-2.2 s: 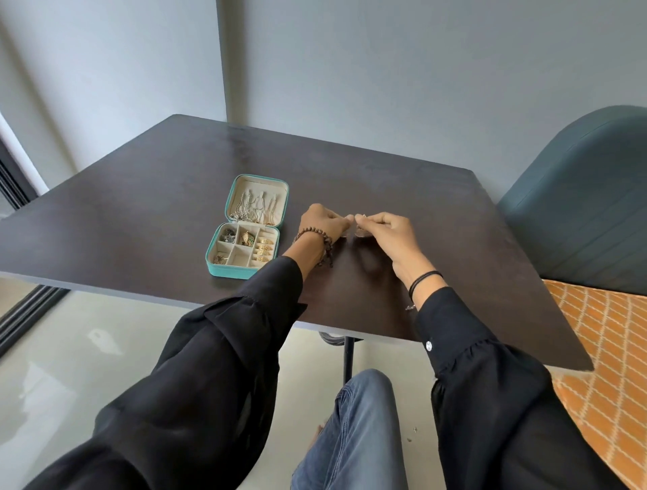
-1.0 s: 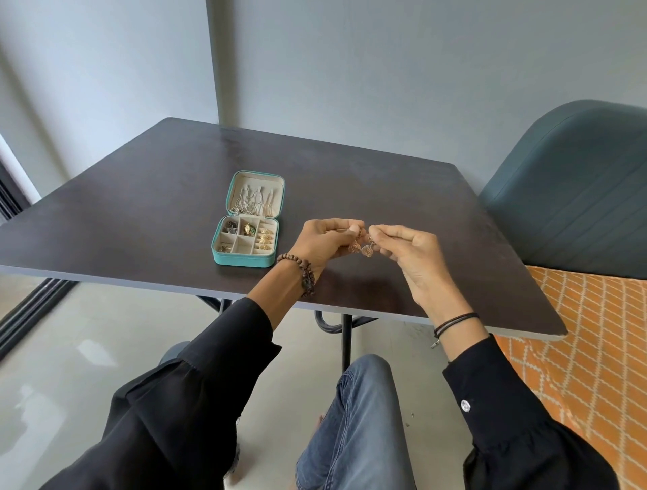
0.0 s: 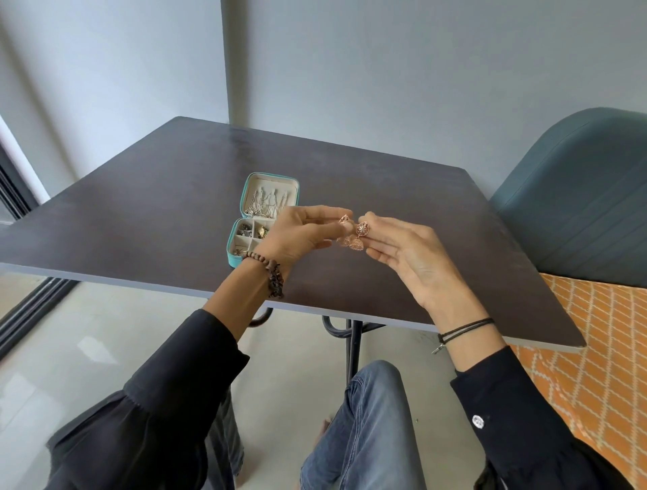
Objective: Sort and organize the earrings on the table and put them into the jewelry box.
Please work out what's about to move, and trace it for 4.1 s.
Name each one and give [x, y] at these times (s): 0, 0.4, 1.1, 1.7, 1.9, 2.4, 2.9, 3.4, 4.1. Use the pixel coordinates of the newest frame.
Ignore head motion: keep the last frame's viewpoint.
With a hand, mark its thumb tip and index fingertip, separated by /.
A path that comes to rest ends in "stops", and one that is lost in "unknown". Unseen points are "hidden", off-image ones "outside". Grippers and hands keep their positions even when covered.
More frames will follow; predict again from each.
rose gold drop earring: [345, 228] [294, 221] [241, 215] [251, 224] [263, 235] [260, 240] hidden hidden hidden
rose gold drop earring: [360, 235] [316, 233] [252, 239] [258, 251] [258, 251] hidden hidden hidden hidden
left hand: [348, 226]/[349, 219] [297, 221]/[296, 212] [246, 216]/[243, 207] [255, 228]/[254, 218] [267, 236]/[262, 227] [261, 240]/[259, 231] [236, 217]/[241, 214] [231, 227]/[234, 222] [236, 233]/[235, 225]
right hand: [369, 220]/[360, 223] [315, 232]/[319, 221] [259, 241]/[257, 229] [286, 243]/[272, 237] [275, 240]/[269, 232] [260, 248]/[263, 239] [274, 241]/[266, 235] [276, 244]/[266, 247] [281, 246]/[266, 246]

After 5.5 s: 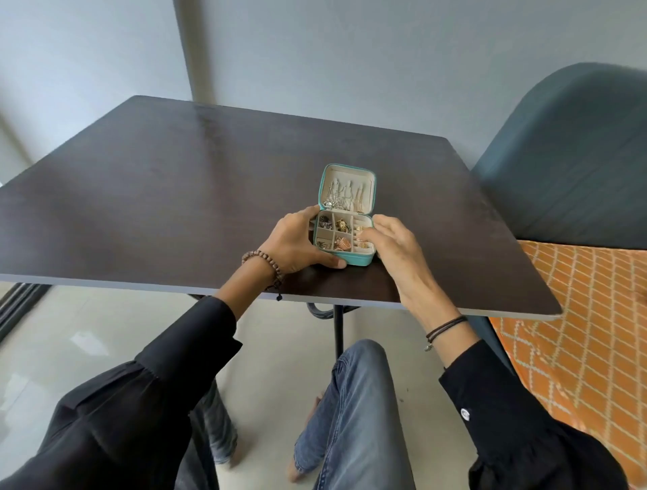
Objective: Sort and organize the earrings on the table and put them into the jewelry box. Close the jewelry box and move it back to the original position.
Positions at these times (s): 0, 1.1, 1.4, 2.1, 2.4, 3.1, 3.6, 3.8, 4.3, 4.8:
teal jewelry box: [345, 218] [350, 231] [349, 233] [343, 238] [347, 239] [350, 246] [356, 234] stops
left hand: [343, 263]/[331, 211] [340, 258]/[309, 193] [341, 262]/[310, 195] [337, 263]/[300, 193] [336, 262]/[298, 192] [336, 263]/[299, 194] [330, 257]/[282, 185] [325, 253]/[282, 185] [317, 247]/[329, 204] [335, 259]/[331, 207]
right hand: [359, 231]/[366, 216] [389, 189]/[374, 194] [362, 221]/[366, 206] [311, 208]/[331, 214] [317, 211]/[327, 207] [330, 199]/[325, 195] [289, 207]/[289, 201] [301, 220]/[294, 205] [333, 258]/[308, 258] [339, 249]/[342, 260]

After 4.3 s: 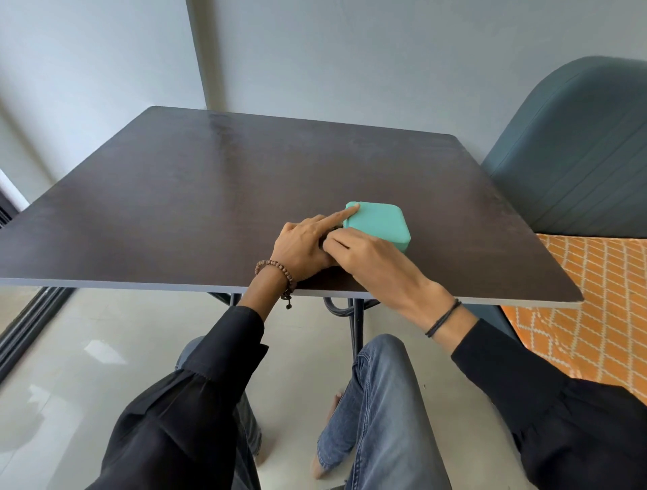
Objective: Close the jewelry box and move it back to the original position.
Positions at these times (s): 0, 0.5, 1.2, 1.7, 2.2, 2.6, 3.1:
teal jewelry box: [376, 229] [378, 230] [379, 231] [377, 231] [376, 231] [369, 231] [310, 185]
left hand: [344, 244]/[352, 203] [363, 255]/[355, 206] [363, 256]/[354, 205] [362, 257]/[353, 206] [363, 257]/[354, 205] [364, 256]/[342, 213] [304, 207]/[294, 174]
right hand: [360, 254]/[337, 255] [366, 245]/[369, 255] [405, 256]/[411, 255] [415, 226]/[418, 220] [399, 212]/[393, 204] [403, 217]/[408, 222] [331, 184]/[326, 187]

